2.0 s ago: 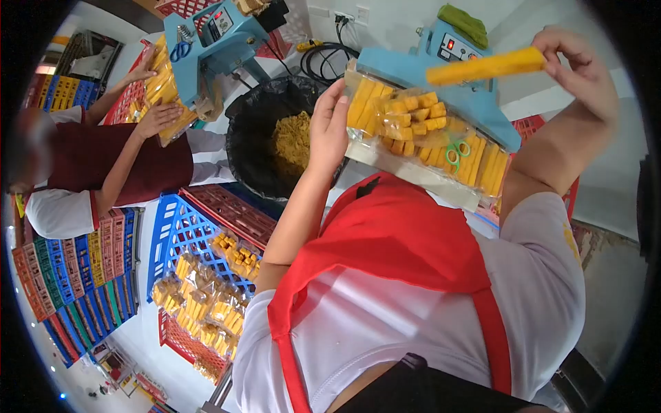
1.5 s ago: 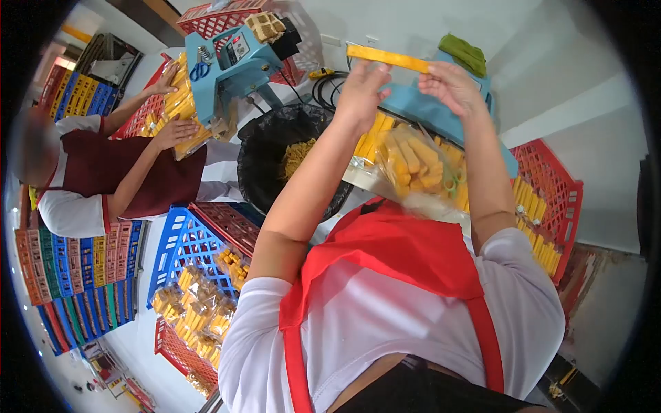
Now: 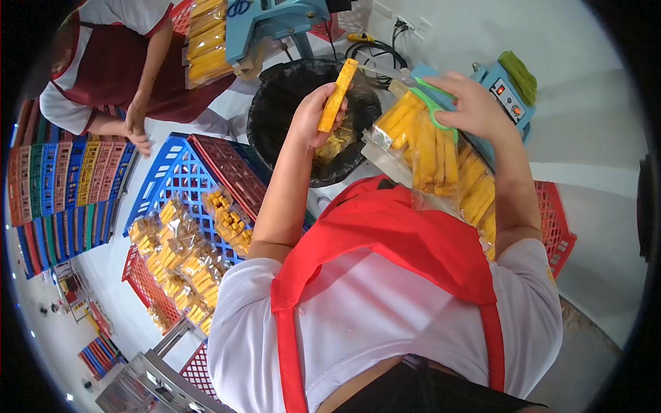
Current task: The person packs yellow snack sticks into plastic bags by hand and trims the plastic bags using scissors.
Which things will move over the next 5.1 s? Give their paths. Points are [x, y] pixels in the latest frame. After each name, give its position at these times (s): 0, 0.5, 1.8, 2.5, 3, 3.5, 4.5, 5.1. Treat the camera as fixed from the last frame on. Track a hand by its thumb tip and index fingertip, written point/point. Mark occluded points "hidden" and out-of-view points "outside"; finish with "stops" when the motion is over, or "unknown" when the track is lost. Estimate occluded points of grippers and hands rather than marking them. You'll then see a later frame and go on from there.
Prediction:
yellow snack stick: [338, 95] [321, 111] [321, 114] [381, 87] [379, 89] [439, 105] [469, 0] [297, 55]
clear plastic bag of yellow sticks: [435, 158] [435, 158] [435, 158] [435, 158] [435, 158] [435, 158] [305, 51] [242, 78]
green-handled scissors: [421, 98] [386, 89] [435, 83] [483, 149] [466, 176] [462, 187] stops
left hand: [331, 84]/[349, 86] [314, 102]/[333, 104] [312, 104]/[333, 105] [375, 85]/[385, 78] [373, 86]/[382, 80] [422, 108]/[430, 99] [247, 51]/[286, 15] [189, 95]/[218, 39]
right hand: [445, 113]/[432, 79] [412, 105]/[396, 85] [446, 100]/[442, 77] [488, 163]/[487, 154] [474, 192]/[479, 178] [468, 121]/[455, 114] [503, 49]/[482, 20] [382, 116]/[389, 96]

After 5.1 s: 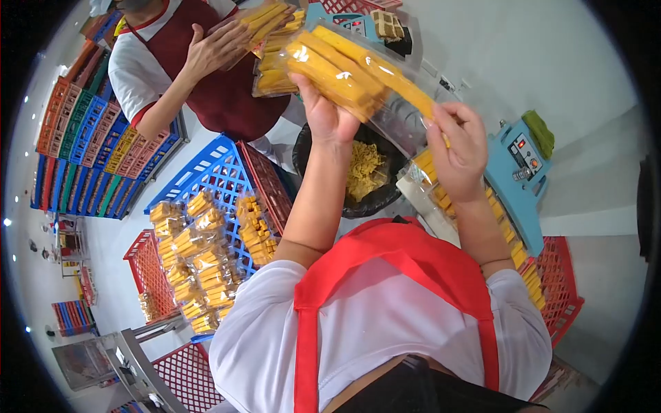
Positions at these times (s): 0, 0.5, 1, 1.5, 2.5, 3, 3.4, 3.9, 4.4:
yellow snack stick: [380, 70] [389, 79] [394, 86] [391, 94] [396, 97] [389, 99] [378, 90] hidden hidden
clear plastic bag of yellow sticks: [339, 76] [364, 91] [374, 92] [370, 90] [371, 93] [373, 92] [372, 92] [366, 91] [340, 95]
left hand: [289, 79]/[319, 49] [335, 89]/[363, 66] [350, 94]/[372, 72] [335, 88]/[363, 66] [332, 94]/[364, 70] [336, 95]/[369, 69] [339, 95]/[369, 72] [328, 93]/[356, 72] [304, 104]/[324, 84]
right hand: [427, 124]/[434, 106] [417, 128]/[423, 102] [419, 123]/[427, 102] [416, 127]/[422, 109] [424, 132]/[424, 107] [420, 133]/[414, 110] [413, 126]/[409, 105] [421, 150]/[412, 126] [387, 95]/[389, 96]

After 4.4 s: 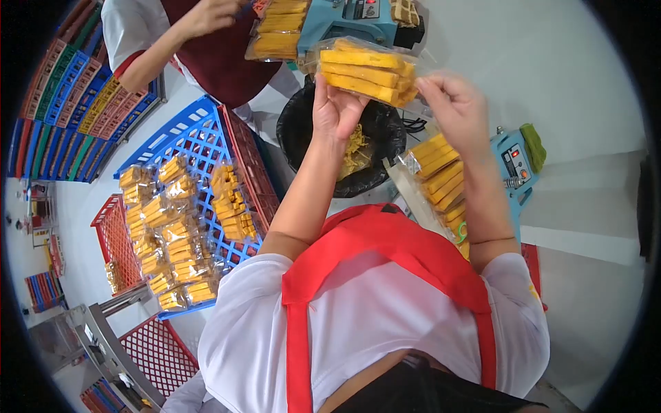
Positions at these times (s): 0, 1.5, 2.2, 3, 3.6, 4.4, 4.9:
clear plastic bag of yellow sticks: [367, 72] [359, 89] [360, 81] [361, 80] [368, 86] [374, 91] [365, 84]
left hand: [316, 74]/[341, 56] [299, 81]/[339, 58] [301, 72]/[335, 48] [312, 70]/[343, 50] [322, 78]/[354, 55] [321, 77]/[353, 57] [326, 79]/[355, 57]
right hand: [423, 86]/[421, 86] [396, 100]/[402, 77] [396, 104]/[403, 90] [401, 135]/[389, 111] [391, 129]/[384, 105] [412, 143]/[424, 116] [401, 136]/[412, 109]

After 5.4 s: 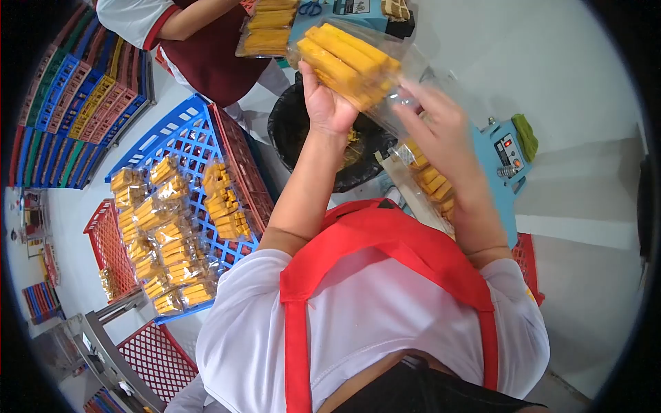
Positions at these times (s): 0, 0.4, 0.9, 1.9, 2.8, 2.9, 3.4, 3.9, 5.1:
clear plastic bag of yellow sticks: [349, 67] [342, 65] [328, 126] [252, 125] [242, 131] [234, 137] [254, 98] [258, 120] [284, 132]
left hand: [296, 66]/[330, 40] [302, 70]/[330, 49] [334, 154]/[290, 105] [227, 154]/[213, 98] [228, 164]/[211, 110] [215, 164]/[211, 113] [289, 140]/[202, 99] [269, 148]/[212, 100] [284, 161]/[265, 116]
right hand: [401, 110]/[406, 85] [370, 99]/[375, 96] [327, 94]/[331, 88] [316, 98]/[279, 118] [309, 96]/[266, 119] [306, 105]/[267, 126] [307, 100]/[269, 104] [299, 118]/[271, 122] [311, 153]/[293, 130]

